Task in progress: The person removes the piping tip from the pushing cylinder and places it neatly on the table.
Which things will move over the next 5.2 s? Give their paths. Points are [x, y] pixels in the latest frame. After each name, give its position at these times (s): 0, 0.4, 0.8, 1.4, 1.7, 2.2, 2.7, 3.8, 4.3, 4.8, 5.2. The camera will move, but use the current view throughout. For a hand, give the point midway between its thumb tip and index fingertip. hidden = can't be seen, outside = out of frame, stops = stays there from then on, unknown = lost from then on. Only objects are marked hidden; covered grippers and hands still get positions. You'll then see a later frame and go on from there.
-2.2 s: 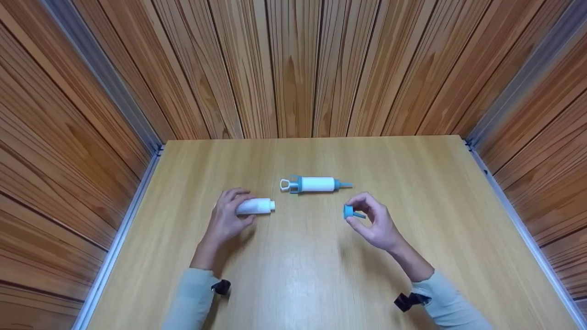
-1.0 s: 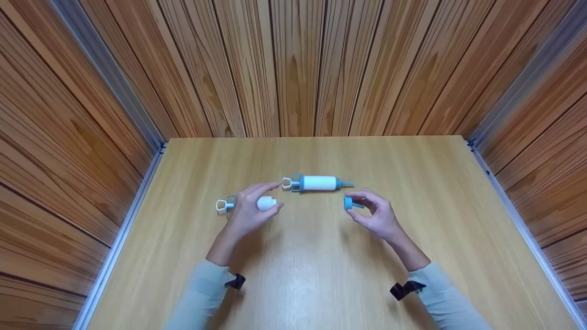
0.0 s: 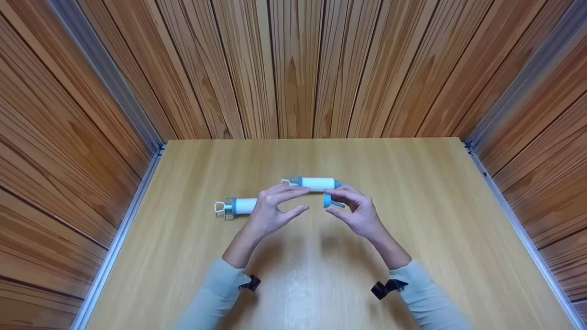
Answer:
blue screw ring: [327, 200] [321, 201] [318, 203] [318, 203] [315, 202] [310, 200] [311, 202] [313, 204] [312, 203] [313, 202] [317, 202]
slim blue piping tip: [337, 204] [331, 205] [327, 206] [326, 206] [324, 204] stops

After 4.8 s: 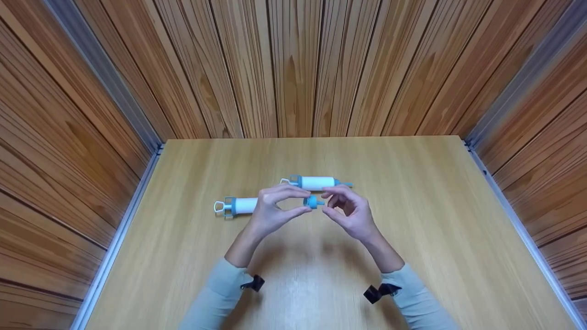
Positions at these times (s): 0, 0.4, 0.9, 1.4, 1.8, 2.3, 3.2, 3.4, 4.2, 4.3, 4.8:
blue screw ring: [313, 202] [317, 202] [319, 204] [319, 202] [319, 202] [329, 202] [351, 188] [354, 183] [359, 181] [360, 183] [365, 187]
slim blue piping tip: [317, 203] [320, 204] [319, 204] [320, 204] [320, 204] [315, 203] [320, 193] [320, 189] [324, 180] [324, 181] [325, 187]
left hand: [315, 203] [319, 203] [320, 205] [317, 205] [316, 205] [312, 204] [317, 194] [319, 191] [322, 181] [322, 182] [323, 187]
right hand: [328, 202] [326, 203] [324, 206] [326, 205] [326, 204] [336, 204] [357, 191] [361, 187] [366, 183] [365, 185] [371, 190]

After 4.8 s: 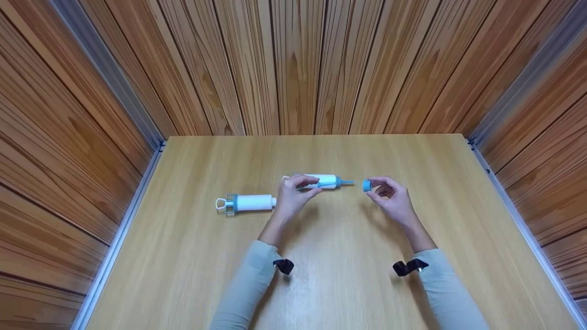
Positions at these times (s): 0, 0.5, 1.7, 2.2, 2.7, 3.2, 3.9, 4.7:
blue screw ring: [367, 185] [370, 192] [369, 201] stops
slim blue piping tip: [327, 184] [326, 190] [325, 201] stops
left hand: [325, 185] [326, 191] [323, 202] [324, 204] [324, 203] [325, 198] [322, 184] [317, 177]
right hand: [373, 188] [374, 194] [374, 202] [372, 204] [373, 204] [378, 196] [371, 193] [364, 194]

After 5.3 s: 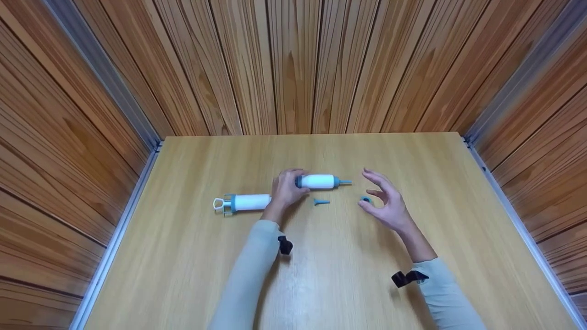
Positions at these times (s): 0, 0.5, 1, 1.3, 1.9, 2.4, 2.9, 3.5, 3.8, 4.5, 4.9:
white and blue piping syringe with nozzle: [316, 182] [316, 182] [315, 182] [314, 178] [315, 176] [309, 175] [308, 175] [311, 184] [310, 188] [315, 196] [318, 197]
left hand: [313, 181] [311, 181] [311, 181] [309, 179] [309, 177] [303, 175] [302, 175] [304, 183] [303, 188] [307, 196] [310, 198]
right hand: [366, 189] [365, 189] [368, 186] [371, 183] [367, 181] [360, 181] [355, 180] [352, 184] [349, 190] [343, 200] [346, 201]

